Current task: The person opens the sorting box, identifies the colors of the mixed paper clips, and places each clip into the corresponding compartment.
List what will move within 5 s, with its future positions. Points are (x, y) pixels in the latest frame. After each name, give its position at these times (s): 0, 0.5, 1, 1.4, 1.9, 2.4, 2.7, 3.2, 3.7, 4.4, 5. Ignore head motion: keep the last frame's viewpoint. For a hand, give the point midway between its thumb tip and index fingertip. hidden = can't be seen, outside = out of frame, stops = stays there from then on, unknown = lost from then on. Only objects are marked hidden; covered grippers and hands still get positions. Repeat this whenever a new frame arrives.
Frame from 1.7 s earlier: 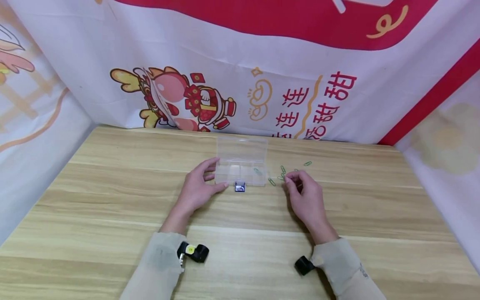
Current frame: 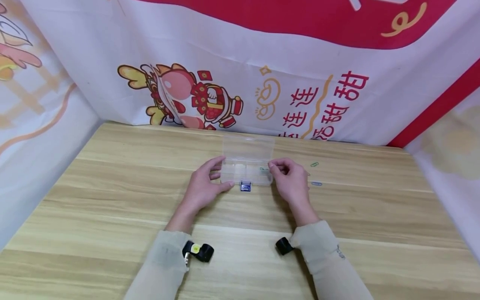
green paper clip: (278, 182) (278, 182) (278, 182) (278, 182) (278, 182) (277, 182) (276, 182) (277, 182) (277, 183) (278, 183) (286, 176)
right hand: (267, 163) (271, 163) (297, 170) (287, 175) (277, 180) (276, 183) (277, 183) (278, 184) (278, 184) (279, 183) (286, 176)

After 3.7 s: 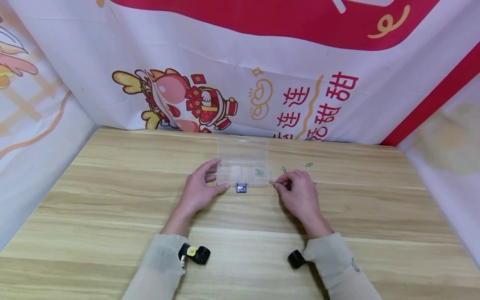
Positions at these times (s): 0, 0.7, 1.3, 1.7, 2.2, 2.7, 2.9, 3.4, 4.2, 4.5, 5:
green paper clip: (272, 183) (273, 183) (281, 176) (284, 170) (283, 169) (278, 169) (274, 168) (264, 168) (262, 171) stops
right hand: (273, 184) (274, 183) (281, 176) (285, 171) (283, 169) (278, 169) (274, 169) (265, 166) stops

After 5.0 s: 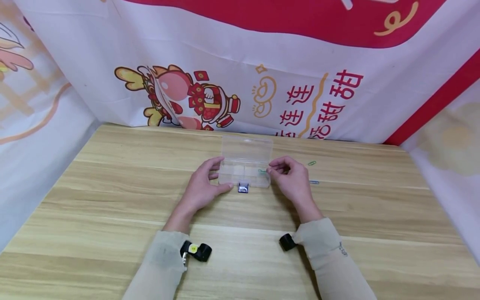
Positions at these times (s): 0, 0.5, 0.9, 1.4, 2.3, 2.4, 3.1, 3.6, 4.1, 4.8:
green paper clip: hidden hidden hidden (287, 175) (287, 175) (287, 175) (287, 176) (287, 169) (288, 164) (276, 166)
right hand: (266, 167) (266, 167) (284, 162) (300, 165) (286, 176) (287, 177) (286, 176) (287, 170) (288, 165) (276, 167)

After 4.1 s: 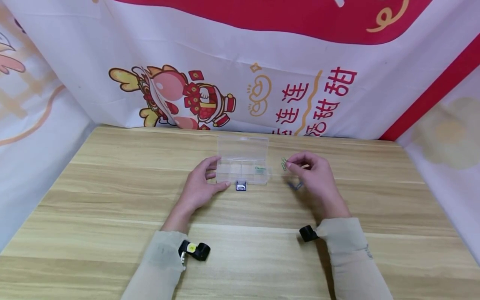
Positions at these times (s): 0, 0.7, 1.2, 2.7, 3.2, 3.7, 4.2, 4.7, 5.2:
green paper clip: (284, 162) (273, 164) (262, 162) (256, 167) stops
right hand: (284, 162) (273, 165) (262, 164) (277, 163) (298, 162) (301, 162) (308, 173) (310, 177) (309, 173)

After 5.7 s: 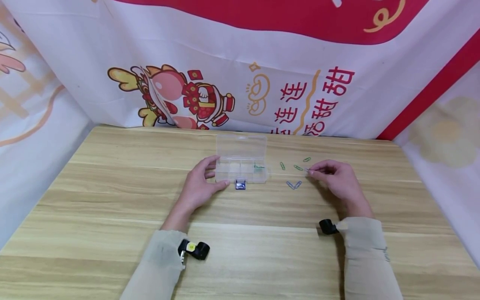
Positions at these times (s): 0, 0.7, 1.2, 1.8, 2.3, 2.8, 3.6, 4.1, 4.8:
blue paper clip: (306, 170) (267, 171) (261, 175) stops
right hand: (306, 170) (269, 171) (261, 174) (261, 174) (261, 174) (261, 174) (267, 171) (293, 166) (295, 179)

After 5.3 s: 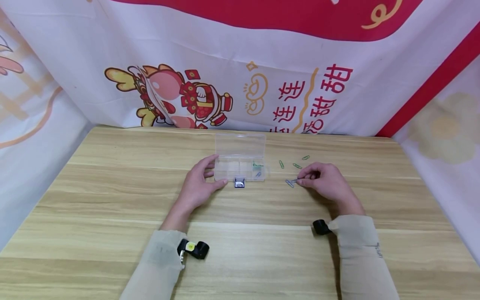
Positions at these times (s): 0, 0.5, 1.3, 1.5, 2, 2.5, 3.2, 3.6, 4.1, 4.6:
blue paper clip: (294, 181) (296, 177) (281, 167) (279, 166) (276, 167) (263, 169) (259, 172) stops
right hand: (295, 179) (295, 178) (281, 168) (279, 168) (277, 169) (264, 170) (260, 174) stops

